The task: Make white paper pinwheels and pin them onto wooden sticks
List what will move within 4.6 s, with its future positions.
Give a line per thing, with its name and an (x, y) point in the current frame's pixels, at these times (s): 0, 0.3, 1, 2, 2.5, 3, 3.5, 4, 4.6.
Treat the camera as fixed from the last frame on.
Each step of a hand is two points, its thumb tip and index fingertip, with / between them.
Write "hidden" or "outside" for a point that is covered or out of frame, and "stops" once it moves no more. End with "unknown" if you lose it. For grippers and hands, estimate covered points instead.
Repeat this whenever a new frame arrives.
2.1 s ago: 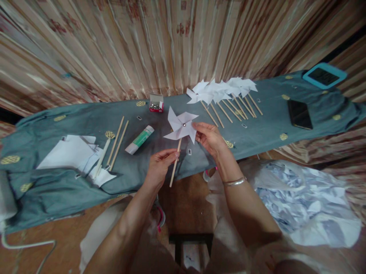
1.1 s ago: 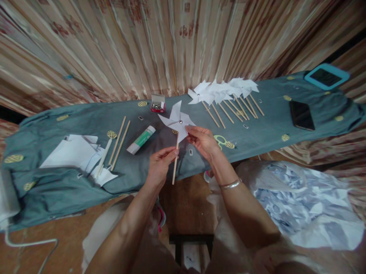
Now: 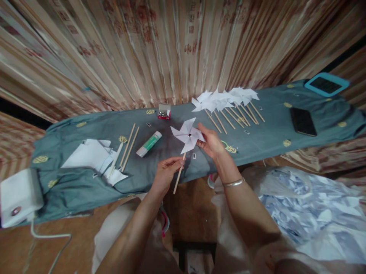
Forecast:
white paper pinwheel on a wooden stick: (189, 138) (190, 139) (198, 138) (198, 128) (194, 123) (200, 120) (209, 124) (208, 123) (205, 123)
left hand: (186, 161)/(184, 160) (187, 163)/(185, 162) (191, 170)/(189, 169) (191, 158)/(188, 157) (191, 154)/(189, 154) (196, 151)/(194, 152) (203, 152)/(201, 153) (202, 152)/(199, 153) (201, 152)/(198, 153)
right hand: (196, 122)/(193, 130) (195, 124)/(194, 130) (199, 128)/(200, 129) (209, 128)/(209, 130) (204, 129)/(202, 133) (227, 116)/(226, 118) (223, 112)/(220, 116) (221, 115)/(220, 118) (218, 117)/(218, 123)

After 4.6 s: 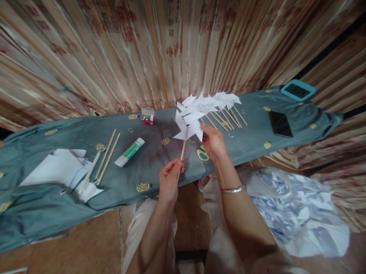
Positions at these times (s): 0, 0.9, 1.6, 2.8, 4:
right hand: (200, 123)/(201, 129) (198, 125)/(201, 131) (196, 127)/(198, 132) (192, 128)/(190, 136) (191, 127)/(193, 129)

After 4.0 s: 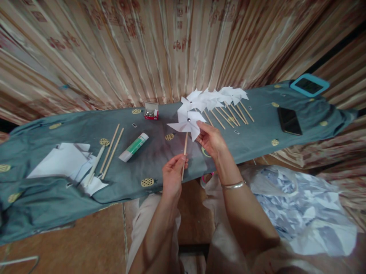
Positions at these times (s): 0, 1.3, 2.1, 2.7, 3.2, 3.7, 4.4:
white paper pinwheel on a wooden stick: (188, 123) (189, 123) (181, 122) (180, 121) (181, 121) (181, 121) (180, 111)
left hand: (188, 155)/(186, 156) (187, 156)/(186, 157) (183, 155)/(183, 155) (183, 155)/(182, 154) (183, 155)/(182, 155) (181, 154)/(181, 154) (176, 152)/(175, 150)
right hand: (197, 122)/(198, 125) (206, 119)/(207, 120) (193, 127)/(195, 130) (189, 131)/(191, 134) (183, 134)/(186, 138) (181, 134)/(184, 143) (175, 138)/(178, 145)

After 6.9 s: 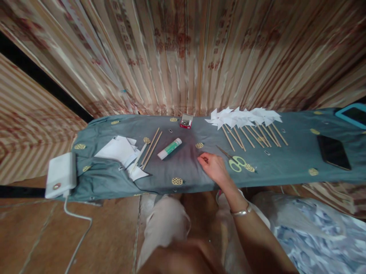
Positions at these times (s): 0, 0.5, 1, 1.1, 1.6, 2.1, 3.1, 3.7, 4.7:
small white paper sheet: (126, 153) (126, 153) (126, 153) (126, 153) (126, 152) (126, 153) (127, 153) (217, 162) (222, 174)
right hand: (199, 158)/(198, 161) (200, 160)/(199, 162) (201, 160)/(198, 162) (201, 160)/(198, 162) (201, 160)/(199, 162) (201, 160)/(199, 162) (201, 159)/(199, 161) (235, 139)/(221, 148) (213, 159)/(212, 161)

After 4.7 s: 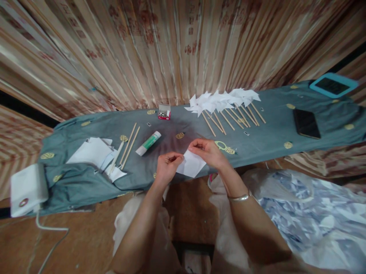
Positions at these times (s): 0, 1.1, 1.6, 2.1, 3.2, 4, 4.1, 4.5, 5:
small white paper sheet: (192, 164) (190, 154) (189, 166) (186, 168) (187, 170) (191, 173) (192, 175) (195, 168) (196, 164)
left hand: (184, 157)/(184, 159) (177, 152)/(178, 156) (181, 155)/(182, 162) (178, 153)/(178, 160) (182, 155)/(181, 157) (185, 158)/(185, 162) (185, 159)/(185, 162) (185, 161)/(184, 164) (188, 160)/(186, 161)
right hand: (189, 149)/(189, 150) (196, 137)/(196, 138) (184, 153)/(183, 156) (189, 156)/(189, 159) (185, 154)/(184, 155) (188, 155)/(187, 157) (189, 154)/(188, 157) (193, 150)/(194, 152) (194, 149)/(195, 150)

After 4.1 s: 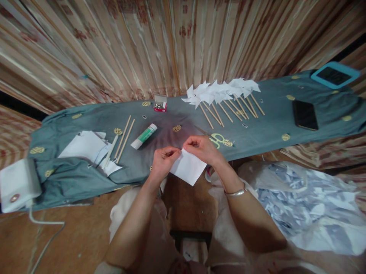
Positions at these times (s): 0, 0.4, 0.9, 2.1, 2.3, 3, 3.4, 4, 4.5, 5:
small white paper sheet: (189, 167) (192, 161) (193, 157) (195, 149) (192, 150) (184, 149) (167, 131) (180, 147) stops
left hand: (181, 152)/(181, 155) (181, 154)/(180, 158) (184, 153)/(183, 154) (173, 153)/(174, 155) (177, 150)/(174, 146) (173, 150)/(171, 157) (159, 142)/(161, 141) (182, 157)/(184, 154) (173, 155)/(174, 151) (172, 156)/(174, 151)
right hand: (185, 147)/(185, 149) (190, 143)/(191, 145) (191, 141)/(192, 143) (199, 132)/(200, 133) (196, 131)/(197, 133) (191, 125)/(192, 130) (195, 129)/(194, 129) (190, 156)/(186, 155) (185, 145)/(182, 148) (182, 144)/(181, 147)

